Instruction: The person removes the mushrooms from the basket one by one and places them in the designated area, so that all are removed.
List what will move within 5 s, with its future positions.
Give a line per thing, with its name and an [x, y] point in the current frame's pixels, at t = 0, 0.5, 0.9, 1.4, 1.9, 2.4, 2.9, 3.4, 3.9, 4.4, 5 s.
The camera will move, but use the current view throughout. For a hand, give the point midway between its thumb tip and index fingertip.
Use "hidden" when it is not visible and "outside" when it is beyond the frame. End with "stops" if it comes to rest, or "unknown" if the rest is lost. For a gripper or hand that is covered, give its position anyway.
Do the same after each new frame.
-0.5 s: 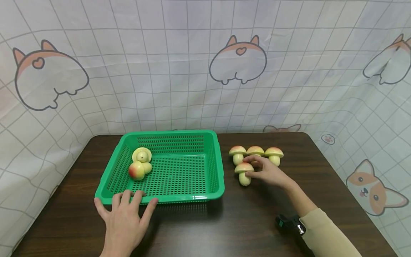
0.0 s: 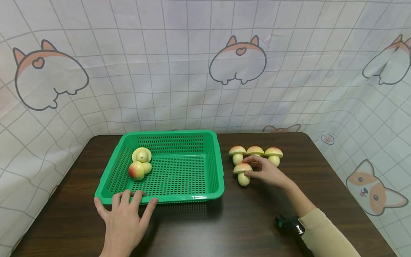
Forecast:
right hand: [241, 166] [241, 165] [244, 164] [244, 154] [231, 144] [206, 139] [180, 141] [162, 151] [150, 161] [143, 169] [141, 172]

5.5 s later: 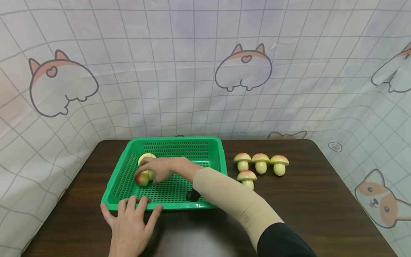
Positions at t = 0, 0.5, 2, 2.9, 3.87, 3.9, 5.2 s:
yellow toy mushroom with red-tinted cap: [144, 177] [145, 177] [153, 175] [154, 158] [174, 151] [175, 151] [215, 149]
right hand: [146, 179] [147, 177] [150, 176] [150, 156] [169, 148] [171, 148] [211, 144]

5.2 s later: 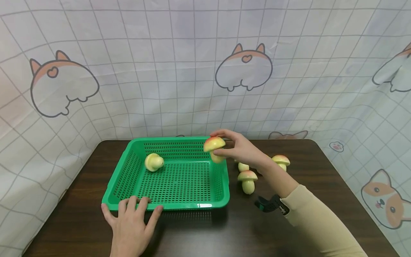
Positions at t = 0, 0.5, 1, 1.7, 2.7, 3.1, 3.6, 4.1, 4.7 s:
yellow toy mushroom with red-tinted cap: [215, 148] [231, 152] [248, 159] [265, 171] [271, 181] [271, 180] [264, 180] stops
right hand: [211, 144] [227, 148] [244, 154] [261, 164] [265, 173] [265, 173] [266, 173] [268, 169] [259, 155]

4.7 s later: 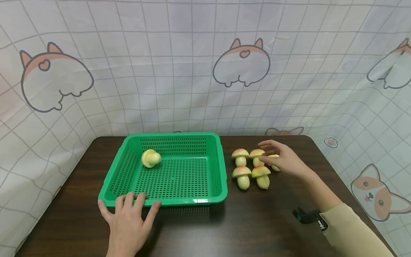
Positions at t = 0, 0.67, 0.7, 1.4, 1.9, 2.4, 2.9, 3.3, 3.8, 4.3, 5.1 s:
yellow toy mushroom with red-tinted cap: [151, 158] [151, 158] [151, 158] [151, 158] [151, 158] [151, 158] [151, 158] [151, 158] [151, 160] [155, 163] [159, 162]
right hand: [256, 151] [229, 135] [227, 134] [193, 134] [175, 137] [163, 145] [155, 150] [151, 151] [151, 153] [152, 159] [154, 160]

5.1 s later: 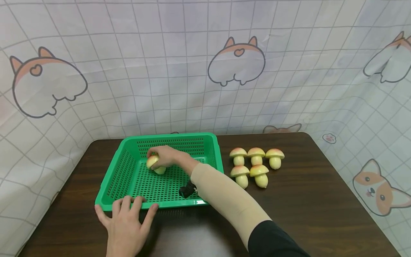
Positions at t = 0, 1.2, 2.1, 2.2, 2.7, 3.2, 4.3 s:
yellow toy mushroom with red-tinted cap: [155, 164] [150, 151] [160, 145] [162, 145] [176, 144] [193, 146] [230, 155]
right hand: [151, 162] [145, 150] [153, 143] [155, 142] [170, 141] [187, 143] [223, 151]

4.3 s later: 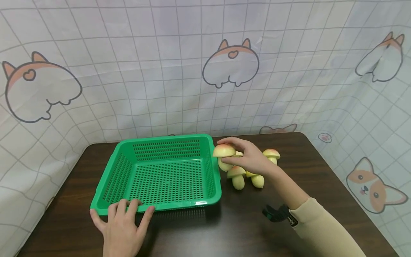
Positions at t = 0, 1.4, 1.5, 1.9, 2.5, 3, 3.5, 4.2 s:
yellow toy mushroom with red-tinted cap: [225, 156] [269, 172] [271, 172] [277, 175] [280, 176] [278, 176] stops
right hand: [218, 152] [262, 164] [265, 165] [270, 168] stops

